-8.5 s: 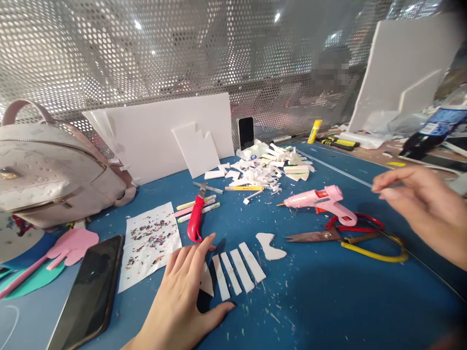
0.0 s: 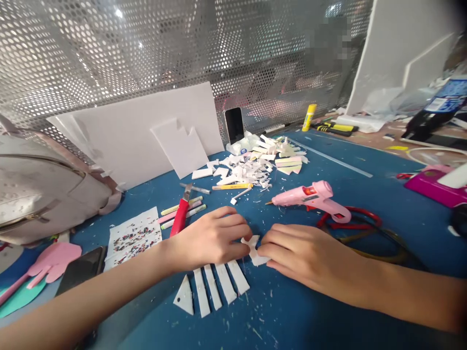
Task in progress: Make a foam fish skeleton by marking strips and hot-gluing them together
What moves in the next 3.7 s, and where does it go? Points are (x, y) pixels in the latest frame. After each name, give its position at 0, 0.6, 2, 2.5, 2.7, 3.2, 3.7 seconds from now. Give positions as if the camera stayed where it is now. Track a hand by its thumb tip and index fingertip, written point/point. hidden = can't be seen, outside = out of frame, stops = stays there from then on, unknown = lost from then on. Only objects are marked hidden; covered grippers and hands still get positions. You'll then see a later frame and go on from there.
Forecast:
left hand: (249, 247)/(242, 250) (249, 252)/(244, 252) (229, 239)/(241, 241) (229, 247)/(247, 248) (229, 246)/(247, 248) (226, 251)/(245, 251) (228, 257)/(245, 254)
right hand: (271, 256)/(265, 261) (273, 254)/(268, 261) (264, 256)/(260, 258) (265, 261)/(261, 263) (266, 260)/(260, 262) (261, 262)/(242, 251) (260, 264)/(244, 254)

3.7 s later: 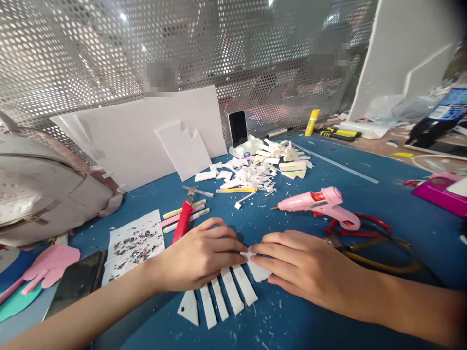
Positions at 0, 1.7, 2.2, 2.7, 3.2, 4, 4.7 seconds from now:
pink hot glue gun: (321, 201) (321, 201) (320, 199) (301, 236) (296, 235) (298, 235) (300, 235)

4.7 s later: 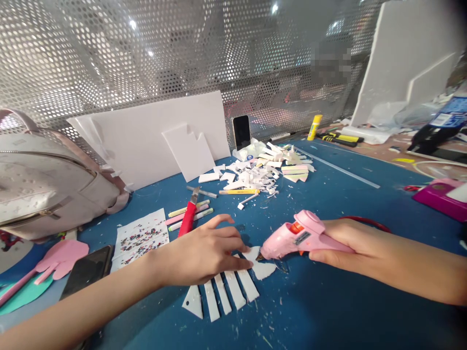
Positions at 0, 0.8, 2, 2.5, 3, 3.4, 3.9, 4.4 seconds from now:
right hand: (315, 255)/(297, 241) (305, 251)/(290, 241) (306, 250)/(293, 248) (309, 253)/(287, 235) (308, 252)/(290, 242) (308, 250)/(285, 238) (306, 248)/(289, 243) (307, 247)/(291, 246)

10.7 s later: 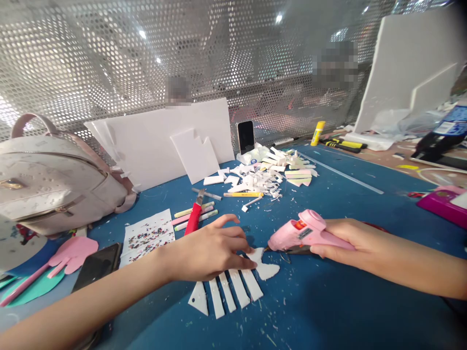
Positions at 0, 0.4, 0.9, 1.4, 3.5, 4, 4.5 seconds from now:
pink hot glue gun: (304, 232) (300, 234) (302, 232) (302, 232) (336, 202) (342, 201) (345, 204)
left hand: (240, 259)/(256, 267) (239, 257)/(257, 268) (240, 258)/(256, 267) (240, 259)/(256, 268) (217, 237)/(242, 242) (186, 277)/(198, 270) (189, 307)/(201, 285)
right hand: (310, 250)/(299, 250) (306, 249)/(295, 249) (305, 247)/(298, 250) (305, 246)/(298, 249) (332, 220)/(329, 220) (343, 216)/(334, 208) (367, 207)/(371, 191)

